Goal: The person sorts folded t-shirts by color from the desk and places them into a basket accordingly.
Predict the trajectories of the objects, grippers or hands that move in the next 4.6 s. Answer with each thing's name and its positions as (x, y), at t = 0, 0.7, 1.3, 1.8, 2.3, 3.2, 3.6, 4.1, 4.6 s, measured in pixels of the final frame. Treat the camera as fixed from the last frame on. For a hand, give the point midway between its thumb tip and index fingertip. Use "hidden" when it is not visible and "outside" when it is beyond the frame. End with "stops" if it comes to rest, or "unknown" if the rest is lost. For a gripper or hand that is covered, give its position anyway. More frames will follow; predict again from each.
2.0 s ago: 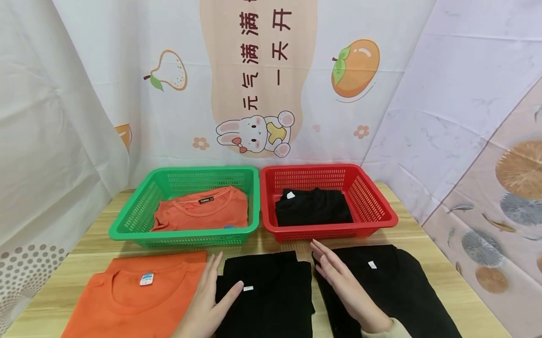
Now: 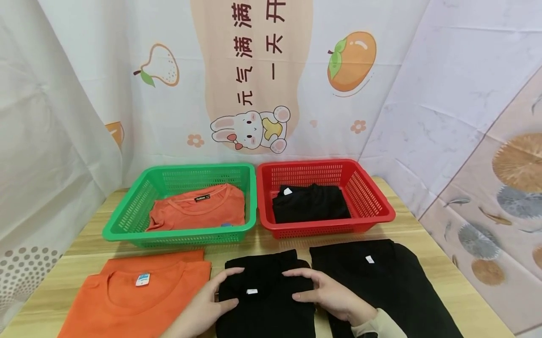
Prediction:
smaller folded black t-shirt: (265, 300) (274, 288) (286, 242) (295, 209) (304, 188) (313, 191) (313, 193) (315, 195) (312, 203)
left hand: (239, 287) (236, 262) (245, 227) (262, 207) (273, 188) (290, 189) stops
right hand: (287, 288) (291, 270) (310, 223) (317, 191) (322, 175) (337, 177) (338, 180) (340, 180) (345, 182)

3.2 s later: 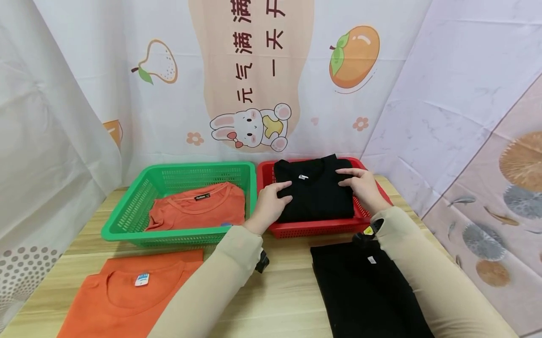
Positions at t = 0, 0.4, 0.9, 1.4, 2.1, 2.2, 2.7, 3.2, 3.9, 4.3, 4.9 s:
smaller folded black t-shirt: (314, 191) (315, 192) (316, 195) (314, 203) stops
left hand: (290, 189) (291, 192) (288, 191) (290, 193) (296, 198) (296, 200) (300, 213) (309, 239) (313, 259) (318, 273) (324, 282)
right hand: (338, 176) (339, 179) (342, 179) (347, 181) (346, 186) (348, 188) (358, 200) (377, 211) (409, 229) (425, 243) (415, 263)

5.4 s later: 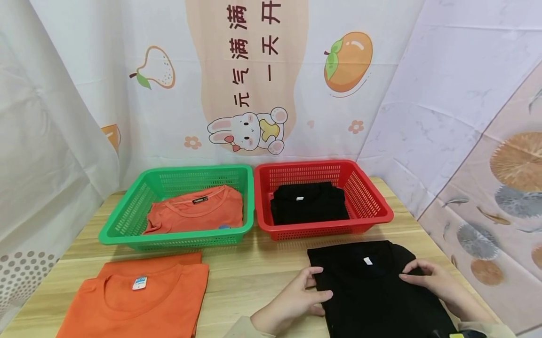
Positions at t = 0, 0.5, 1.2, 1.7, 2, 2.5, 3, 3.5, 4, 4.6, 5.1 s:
larger folded black t-shirt: (380, 292) (377, 294) (376, 293) (374, 286) (372, 282) (359, 270) (347, 254) (332, 226) (326, 211) (319, 192) (316, 177)
left hand: (328, 286) (339, 298) (343, 290) (335, 280) (333, 276) (324, 262) (308, 238) (298, 216) (291, 203) (281, 185) (274, 169)
right hand: (404, 279) (393, 281) (395, 274) (403, 269) (402, 265) (393, 249) (379, 227) (366, 200) (353, 188) (348, 169) (350, 156)

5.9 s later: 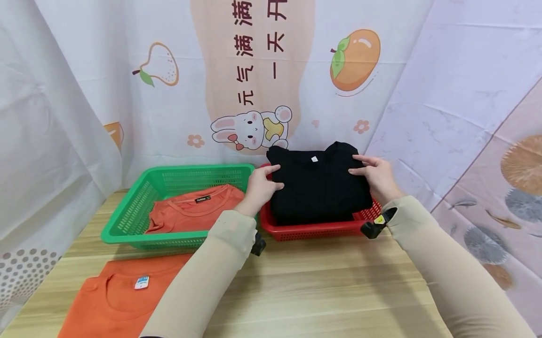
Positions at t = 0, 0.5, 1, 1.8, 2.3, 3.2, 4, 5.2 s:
larger folded black t-shirt: (319, 182) (320, 185) (315, 199) stops
left hand: (280, 174) (279, 177) (276, 181) (273, 186) (263, 202) (230, 253) (186, 272) (114, 280)
right hand: (351, 162) (351, 167) (354, 173) (334, 179) (326, 197) (293, 241) (271, 255) (243, 273)

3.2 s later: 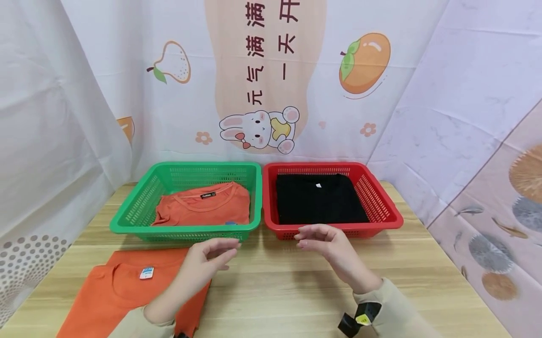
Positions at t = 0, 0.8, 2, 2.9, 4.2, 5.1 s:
folded bright orange t-shirt: (138, 295) (138, 295) (138, 295) (148, 296) (183, 298) (173, 278)
left hand: (235, 249) (192, 265) (122, 271) (111, 281) (153, 287) (137, 269)
right hand: (297, 240) (275, 252) (247, 269) (222, 287) (220, 295) (221, 273)

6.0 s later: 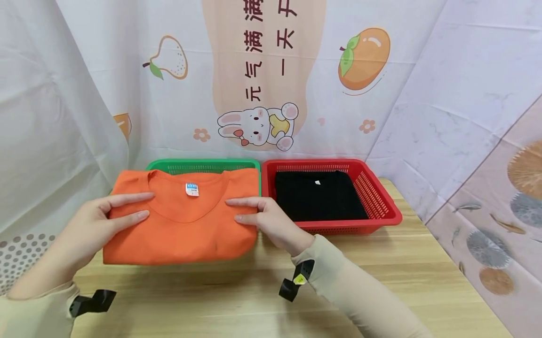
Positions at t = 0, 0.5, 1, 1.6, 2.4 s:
folded bright orange t-shirt: (184, 217) (193, 197) (197, 186) (199, 189) (200, 191)
left hand: (145, 206) (160, 185) (164, 173) (165, 175) (164, 178)
right hand: (226, 211) (231, 188) (233, 178) stops

